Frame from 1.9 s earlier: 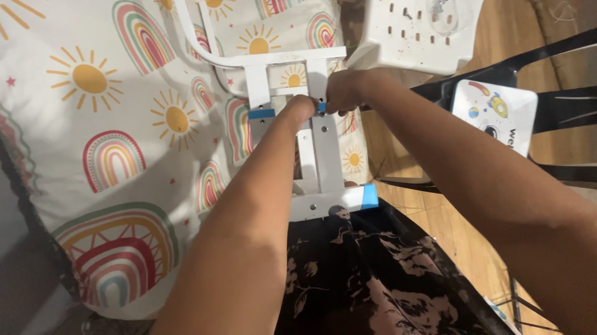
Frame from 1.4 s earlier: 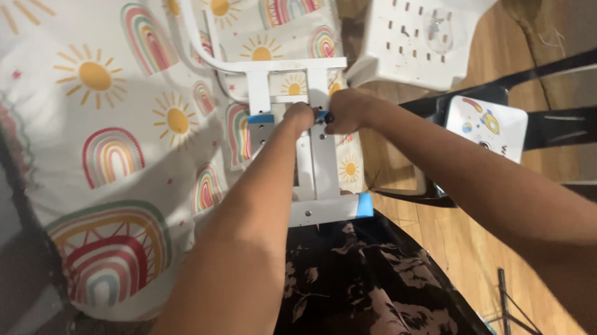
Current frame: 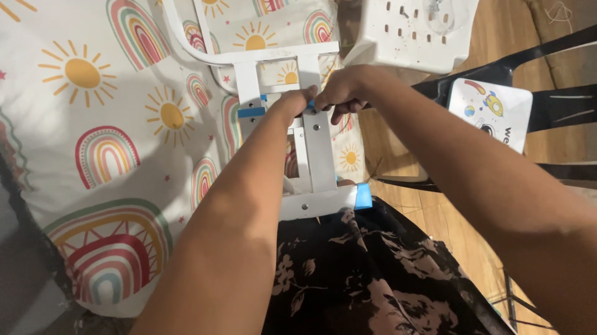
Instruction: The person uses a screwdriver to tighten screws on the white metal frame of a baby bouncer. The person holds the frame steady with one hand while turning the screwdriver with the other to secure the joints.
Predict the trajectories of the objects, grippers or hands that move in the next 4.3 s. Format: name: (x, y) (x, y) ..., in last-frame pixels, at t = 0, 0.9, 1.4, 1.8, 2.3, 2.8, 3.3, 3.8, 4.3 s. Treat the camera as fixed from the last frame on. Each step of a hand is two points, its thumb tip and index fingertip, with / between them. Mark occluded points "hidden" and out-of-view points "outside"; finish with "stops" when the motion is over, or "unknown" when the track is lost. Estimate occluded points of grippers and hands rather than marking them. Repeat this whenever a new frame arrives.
blue and black screwdriver: (319, 105) (324, 108) (327, 109) (329, 108) (332, 106) (326, 108) (321, 110) (324, 110) (327, 111)
left hand: (314, 87)/(307, 101) (317, 93)/(303, 108) (313, 92)/(303, 105) (315, 106)/(306, 111) (312, 91)/(299, 103) (312, 94)/(300, 110) (311, 102)/(304, 108) (312, 102)/(299, 111) (314, 96)/(300, 103)
right hand: (318, 109)/(329, 115) (308, 115)/(326, 118) (317, 113)/(324, 117) (326, 111)/(324, 111) (321, 103)/(326, 116) (321, 118)/(318, 107) (310, 101)/(318, 114) (327, 119)/(337, 118) (314, 101)/(330, 118)

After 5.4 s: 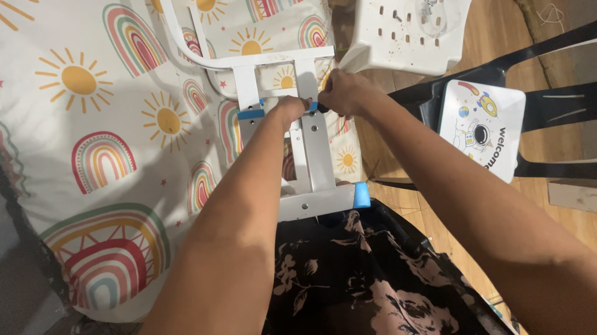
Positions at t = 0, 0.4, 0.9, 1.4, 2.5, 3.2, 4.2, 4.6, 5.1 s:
blue and black screwdriver: (323, 105) (319, 98) (323, 98) (325, 98) (326, 95) (328, 94) (329, 95) (332, 92) (332, 91)
right hand: (320, 97)/(333, 93) (319, 114)/(314, 94) (322, 97)/(334, 83) (323, 97)/(329, 86) (325, 94)/(334, 83) (331, 91)/(338, 77) (330, 91)/(337, 78) (331, 85)/(337, 74) (340, 89)/(343, 69)

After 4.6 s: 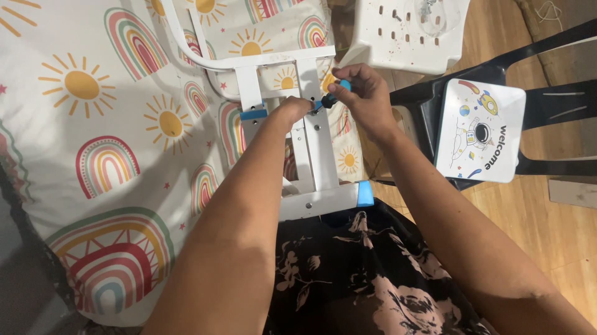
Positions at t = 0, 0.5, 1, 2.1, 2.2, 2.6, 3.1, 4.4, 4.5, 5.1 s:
blue and black screwdriver: (333, 96) (334, 95) (334, 93) (336, 109) (332, 110) (329, 113) (333, 113) stops
left hand: (314, 104)/(303, 108) (311, 111)/(303, 113) (309, 107)/(302, 112) (306, 100)/(303, 108) (306, 100)/(304, 109) (307, 98)/(303, 107) (308, 97)/(305, 110) (317, 87)/(309, 104) (316, 87)/(316, 103) (305, 88)/(303, 104)
right hand: (332, 89)/(338, 77) (341, 93)/(344, 72) (344, 91)/(346, 71) (317, 114)/(326, 109) (312, 116)/(322, 113) (319, 116)/(318, 109) (319, 117)/(321, 110) (319, 119)/(325, 111) stops

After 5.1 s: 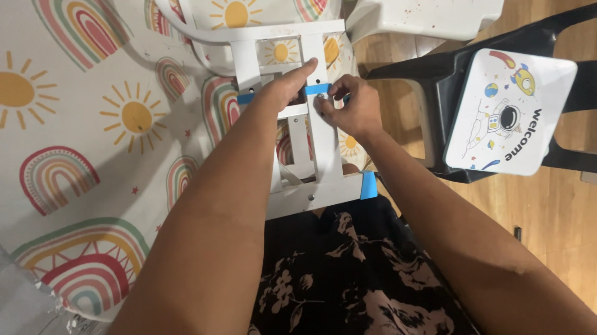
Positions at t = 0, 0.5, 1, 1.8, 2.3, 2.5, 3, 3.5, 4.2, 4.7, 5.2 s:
blue and black screwdriver: (344, 100) (343, 97) (340, 93) (341, 98) (327, 97) (327, 94) (331, 98) (332, 88) (330, 96) (330, 94) hidden
left hand: (314, 59)/(311, 75) (318, 63)/(309, 76) (315, 63)/(307, 76) (312, 60)/(301, 76) (309, 61)/(303, 78) (309, 61)/(305, 79) (311, 60)/(301, 77) (310, 62)/(301, 77) (307, 69)/(305, 86) (301, 83)/(302, 93) (299, 88)/(297, 96)
right hand: (322, 104)/(335, 97) (323, 102)/(330, 94) (326, 97)/(325, 91) (319, 99)/(331, 95) (318, 104)/(317, 95) (318, 103)/(320, 92) (315, 103)/(323, 92) (317, 103)/(322, 95) (322, 98)/(319, 92) (312, 89)/(322, 87) (321, 112)/(317, 111)

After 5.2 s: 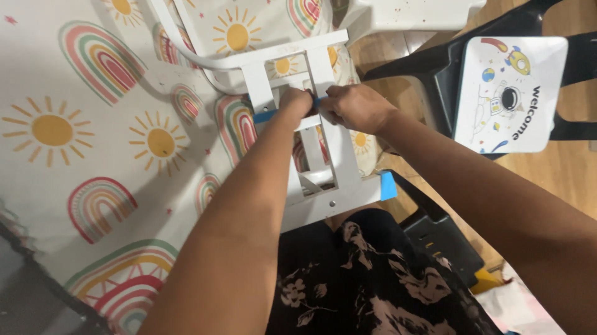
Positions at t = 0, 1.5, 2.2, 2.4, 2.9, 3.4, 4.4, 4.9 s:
blue and black screwdriver: hidden hidden (362, 90) (386, 129) hidden hidden (394, 116) (392, 94)
right hand: (335, 114)/(332, 113) (332, 108)/(345, 107) (353, 97)/(352, 91) (345, 102)/(351, 103) (335, 115)/(336, 109) (341, 116)/(338, 119) (338, 109)/(346, 106) (340, 110)/(334, 105)

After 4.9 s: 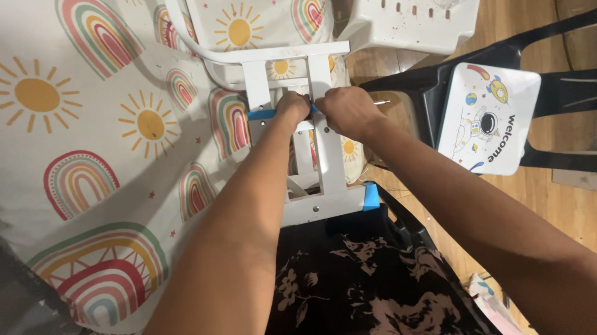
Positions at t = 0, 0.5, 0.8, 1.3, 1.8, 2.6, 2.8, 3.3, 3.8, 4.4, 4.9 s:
white metal bouncer frame: (300, 126) (293, 117) (293, 117) (293, 117) (305, 200) (300, 122) (304, 113) (282, 117) stops
blue and black screwdriver: (378, 103) (349, 122) (353, 103) (398, 100) (507, 72) (379, 184) (369, 186) (350, 169) (344, 112) (340, 112) (332, 110)
left hand: (308, 94)/(303, 106) (337, 68)/(335, 72) (355, 46)/(350, 53) (377, 92)/(370, 83) (361, 172)/(362, 169) (321, 146)/(313, 141) (298, 135)/(311, 145) (298, 108)/(309, 117) (304, 120)/(306, 123) (305, 118)/(308, 121) (311, 116)/(309, 121)
right hand: (329, 114)/(323, 109) (343, 78)/(341, 79) (357, 58)/(350, 55) (419, 64)/(413, 66) (518, 35)/(515, 33) (353, 160)/(341, 156) (334, 163)/(335, 166) (331, 152)/(324, 151) (351, 102)/(366, 100) (348, 106)/(361, 102) (327, 109)/(331, 94)

